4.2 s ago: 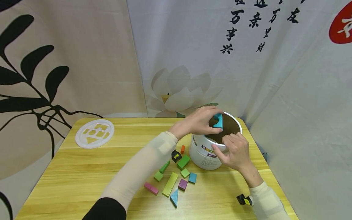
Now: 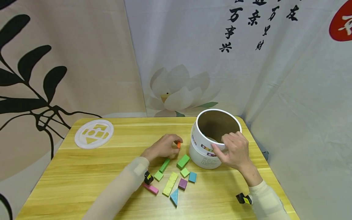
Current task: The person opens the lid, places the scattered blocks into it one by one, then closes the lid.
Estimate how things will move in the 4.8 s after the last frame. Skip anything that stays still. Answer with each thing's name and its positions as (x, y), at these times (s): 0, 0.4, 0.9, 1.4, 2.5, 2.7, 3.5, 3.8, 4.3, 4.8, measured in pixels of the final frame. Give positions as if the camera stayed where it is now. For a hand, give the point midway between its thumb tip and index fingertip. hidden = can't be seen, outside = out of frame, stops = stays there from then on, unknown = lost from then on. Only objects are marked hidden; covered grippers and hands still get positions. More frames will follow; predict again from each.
small orange block: (179, 145) (177, 136) (179, 124) (193, 115) (215, 120) (217, 122) hidden hidden hidden hidden
left hand: (178, 146) (177, 137) (180, 125) (193, 117) (215, 122) (218, 123) (217, 120) (207, 120) (178, 124) (172, 145)

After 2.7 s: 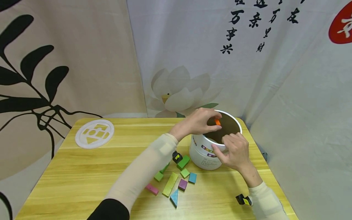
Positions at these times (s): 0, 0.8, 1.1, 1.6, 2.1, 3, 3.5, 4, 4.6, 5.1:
small brown cube: (168, 156) (168, 156) (168, 156) (168, 156) (168, 156) (168, 155) (169, 154) (170, 148) (175, 127) (195, 115)
left hand: (219, 123) (218, 121) (208, 120) (179, 125) (173, 145) (169, 155) (168, 157) (170, 151) (175, 129) (197, 117)

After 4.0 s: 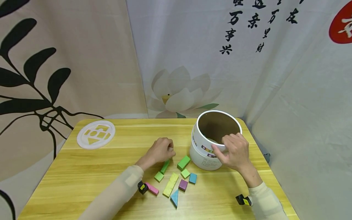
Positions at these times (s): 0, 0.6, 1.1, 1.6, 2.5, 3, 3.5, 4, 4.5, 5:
small brown cube: (171, 149) (174, 127) (194, 115) (212, 119) hidden hidden hidden hidden hidden hidden
left hand: (170, 151) (175, 129) (196, 117) (215, 121) (221, 120) (215, 121) (194, 125) (173, 140) (170, 157) (167, 163)

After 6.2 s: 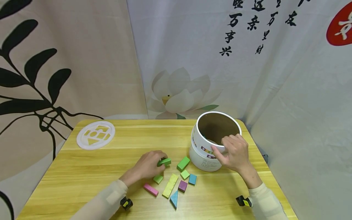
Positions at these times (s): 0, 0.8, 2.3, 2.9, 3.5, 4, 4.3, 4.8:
slim green bar block: (164, 162) (172, 134) (212, 139) hidden hidden hidden hidden hidden
left hand: (164, 163) (173, 134) (216, 122) (214, 118) (191, 122) (182, 140) (184, 150) (186, 159)

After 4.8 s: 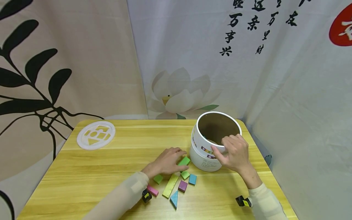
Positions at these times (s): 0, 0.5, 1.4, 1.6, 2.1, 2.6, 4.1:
green arch block: (184, 162) (184, 162) (179, 161) (177, 158) (174, 142) (181, 126) (216, 121)
left hand: (185, 160) (185, 163) (179, 162) (177, 158) (174, 141) (181, 125) (217, 121)

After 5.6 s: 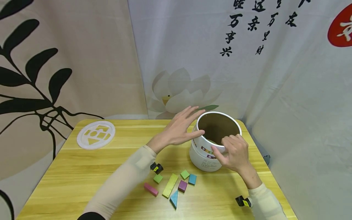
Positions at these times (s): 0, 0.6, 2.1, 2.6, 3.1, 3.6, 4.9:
pink bar block: (151, 189) (151, 189) (148, 184) (148, 185) (147, 179) (154, 159) (199, 120)
left hand: (202, 121) (177, 140) (146, 185) (147, 186) (146, 181) (153, 161) (197, 121)

